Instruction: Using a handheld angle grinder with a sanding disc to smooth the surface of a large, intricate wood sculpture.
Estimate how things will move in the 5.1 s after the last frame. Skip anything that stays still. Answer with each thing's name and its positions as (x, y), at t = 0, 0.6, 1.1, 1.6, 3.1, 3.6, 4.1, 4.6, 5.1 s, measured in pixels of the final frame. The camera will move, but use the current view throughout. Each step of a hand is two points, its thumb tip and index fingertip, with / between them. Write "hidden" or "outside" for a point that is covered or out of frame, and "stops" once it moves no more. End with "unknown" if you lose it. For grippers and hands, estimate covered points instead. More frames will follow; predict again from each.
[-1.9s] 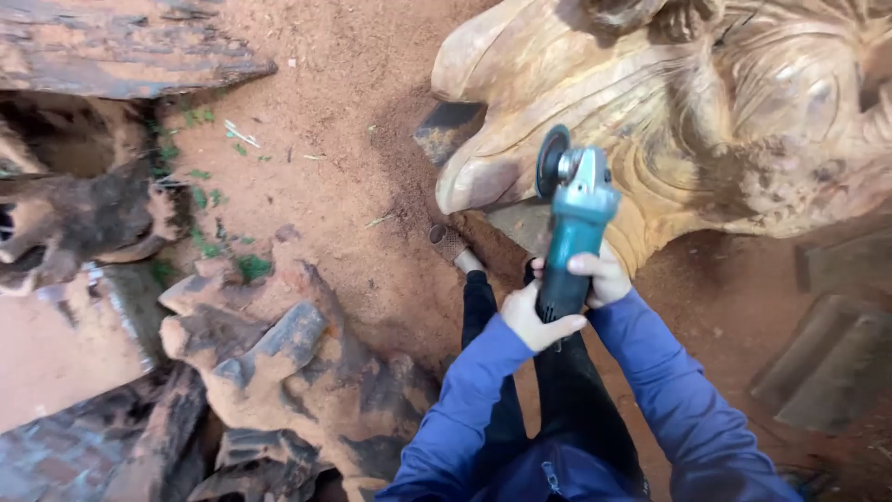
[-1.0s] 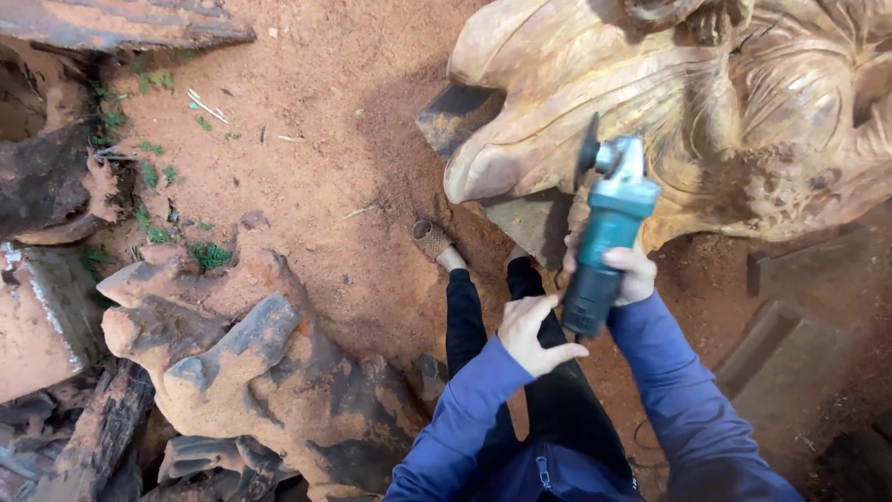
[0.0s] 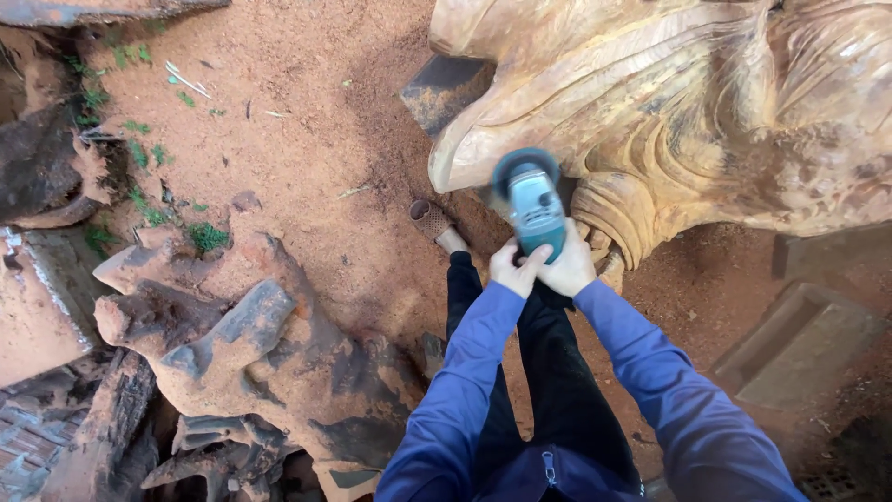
teal angle grinder with sanding disc: (539, 227) (580, 208) (571, 204) (546, 203) (571, 189) (585, 185) (605, 177) (636, 163) (668, 150)
left hand: (550, 248)/(535, 238) (593, 226)/(575, 228) (585, 228)/(568, 228) (569, 226)/(554, 237) (588, 211)/(582, 228) (600, 210)/(592, 222) (620, 200)/(611, 210) (650, 181)/(637, 180) (682, 176)/(662, 170)
right hand: (526, 256)/(549, 230) (556, 246)/(572, 217) (564, 239)/(592, 206) (551, 226)/(566, 202) (577, 235)/(587, 180) (590, 220)/(602, 172) (609, 209)/(625, 168) (625, 197)/(651, 153) (653, 191)/(687, 164)

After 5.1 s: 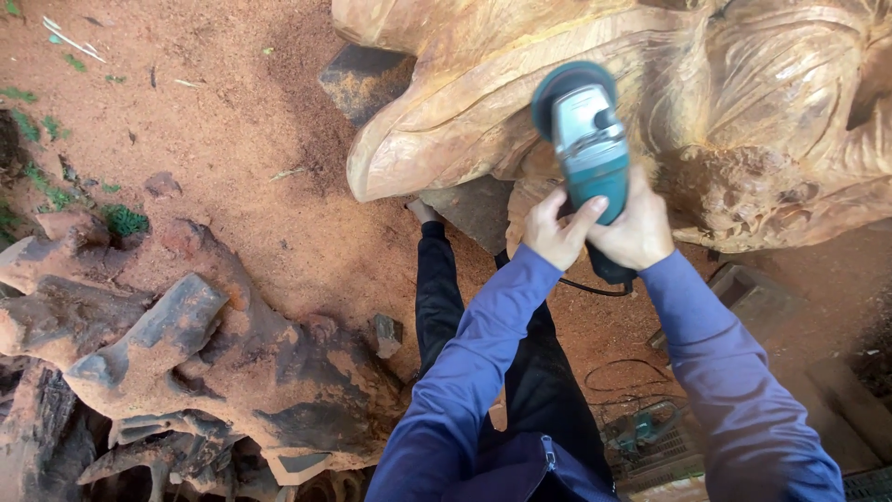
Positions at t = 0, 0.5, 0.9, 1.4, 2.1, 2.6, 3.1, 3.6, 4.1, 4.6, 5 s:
teal angle grinder with sanding disc: (594, 169) (605, 166) (597, 171) (547, 184) (546, 186) (557, 184) (572, 178) (583, 174) (545, 192) (518, 202) (579, 177)
left hand: (603, 201)/(588, 189) (614, 200)/(597, 187) (609, 201)/(593, 187) (562, 210)/(548, 194) (554, 214)/(543, 200) (573, 211)/(560, 196) (581, 205)/(567, 191) (585, 209)/(566, 192) (552, 218)/(537, 201) unknown
right hand: (577, 212)/(613, 182) (581, 207)/(618, 177) (576, 213)/(612, 181) (535, 225)/(565, 185) (537, 226)/(567, 194) (544, 223)/(574, 190) (554, 216)/(584, 185) (561, 216)/(590, 187) (548, 218)/(573, 184) (506, 242)/(539, 201) (547, 216)/(586, 176)

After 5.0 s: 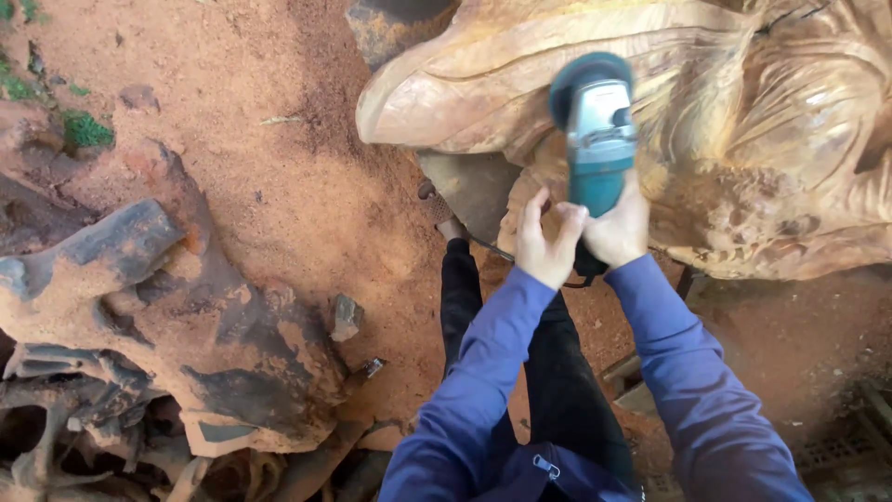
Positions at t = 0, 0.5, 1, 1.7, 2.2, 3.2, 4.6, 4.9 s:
teal angle grinder with sanding disc: (598, 167) (498, 188) (565, 171) (548, 176) (509, 189) (486, 229) (564, 246) (523, 230)
left hand: (584, 214)/(548, 193) (508, 214)/(484, 206) (571, 206)/(547, 200) (549, 212)/(528, 223) (514, 223)/(489, 214) (506, 247)/(497, 257) (545, 467)/(576, 465) (527, 450)/(522, 433)
right hand: (556, 202)/(602, 171) (494, 218)/(529, 188) (531, 226)/(559, 194) (523, 237)/(545, 203) (483, 246)/(499, 212) (505, 265)/(518, 223) (546, 286)/(582, 245) (525, 269)/(549, 220)

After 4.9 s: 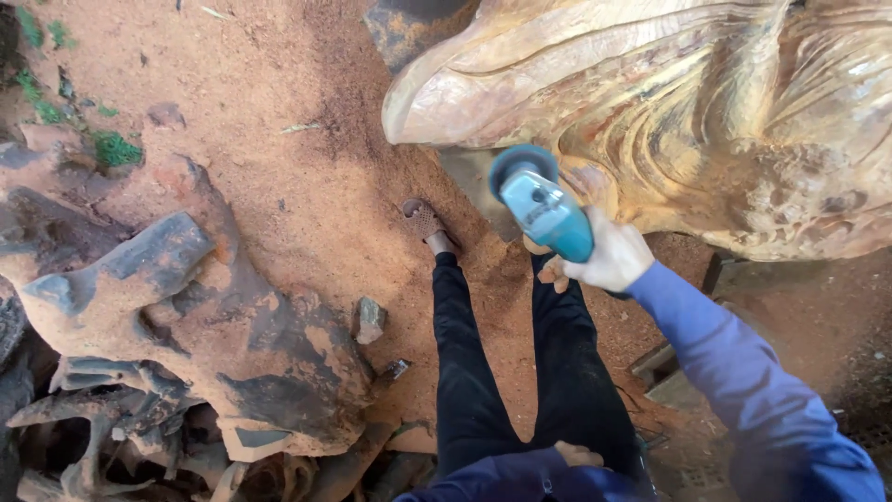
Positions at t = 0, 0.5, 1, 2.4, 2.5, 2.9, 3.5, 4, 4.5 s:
teal angle grinder with sanding disc: (556, 224) (559, 194) (598, 204) (617, 189) (596, 191) (620, 167) (645, 166) (639, 177) (663, 167)
left hand: (563, 444)/(557, 428) (586, 434)/(578, 423) (583, 292)/(580, 281) (621, 201)/(621, 204) (602, 203)/(607, 215) (620, 177)/(620, 206) (657, 181)/(653, 191) (639, 187)/(639, 213) (659, 178)/(653, 204)
right hand: (561, 263)/(582, 214) (558, 241)/(581, 182) (577, 252)/(617, 206) (605, 238)/(645, 196) (593, 242)/(625, 194) (615, 218)/(650, 176) (635, 203)/(669, 178) (630, 221)/(670, 186) (648, 212)/(687, 178)

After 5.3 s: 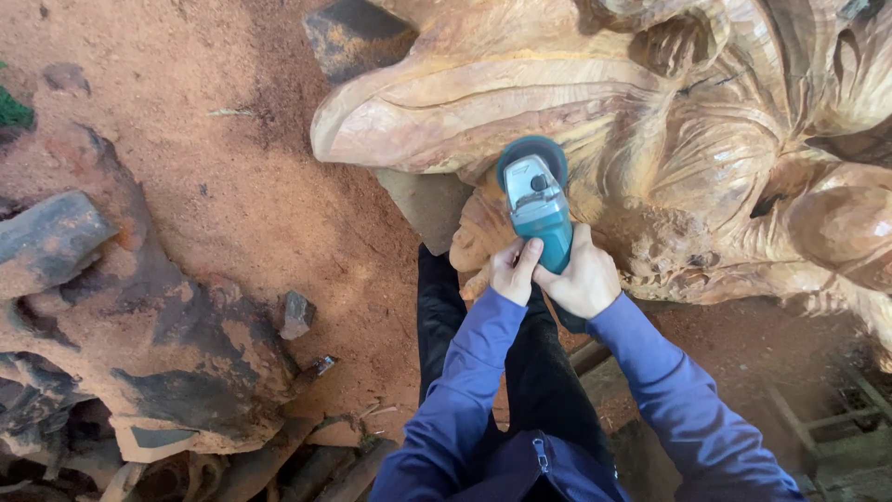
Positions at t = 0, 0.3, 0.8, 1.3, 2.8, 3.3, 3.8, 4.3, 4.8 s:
teal angle grinder with sanding disc: (544, 227) (571, 222) (560, 221) (519, 232) (539, 220) (543, 222) (526, 230) (537, 268) (550, 243)
left hand: (539, 243)/(538, 261) (570, 230)/(562, 242) (565, 234)/(554, 243) (527, 243)/(528, 256) (558, 238)/(543, 248) (553, 256)/(540, 248) (621, 447)/(609, 452) (540, 292)/(538, 278) (563, 263)/(550, 263)
right hand: (533, 261)/(568, 240) (545, 252)/(584, 232) (539, 253)/(575, 227) (511, 258)/(545, 235) (531, 257)/(560, 228) (532, 256)/(561, 227) (516, 269)/(549, 238) (528, 300)/(561, 275) (546, 270)/(573, 247)

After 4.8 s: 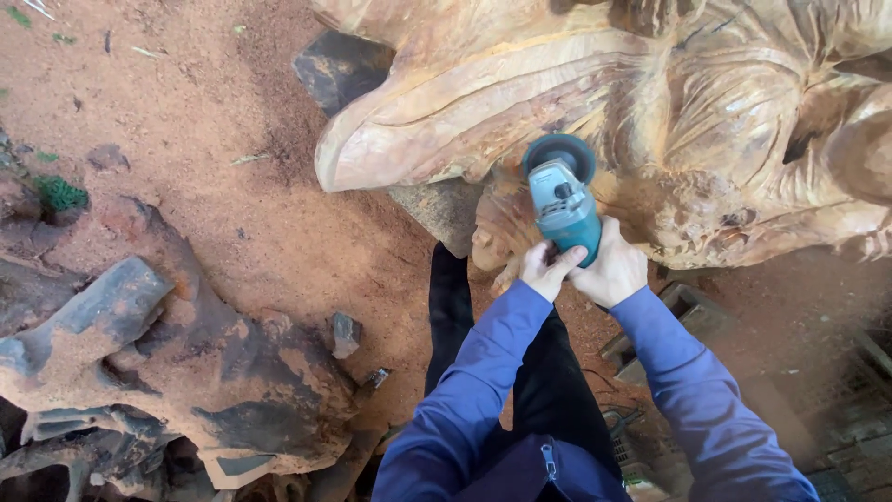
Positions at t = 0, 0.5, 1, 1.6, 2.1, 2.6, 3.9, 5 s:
teal angle grinder with sanding disc: (570, 226) (555, 223) (549, 222) (569, 217) (590, 205) (578, 218) (484, 268) (481, 281)
left hand: (586, 244)/(574, 246) (572, 238)/(566, 243) (564, 238)/(559, 246) (594, 235)/(578, 240) (613, 232)/(589, 231) (599, 238)/(580, 235) (490, 285)/(483, 280) (480, 301)/(468, 280)
right hand: (569, 254)/(595, 226) (563, 254)/(587, 229) (561, 255)/(584, 236) (578, 247)/(597, 227) (593, 234)/(613, 220) (580, 249)/(601, 221) (478, 295)/(508, 275) (468, 293)/(489, 288)

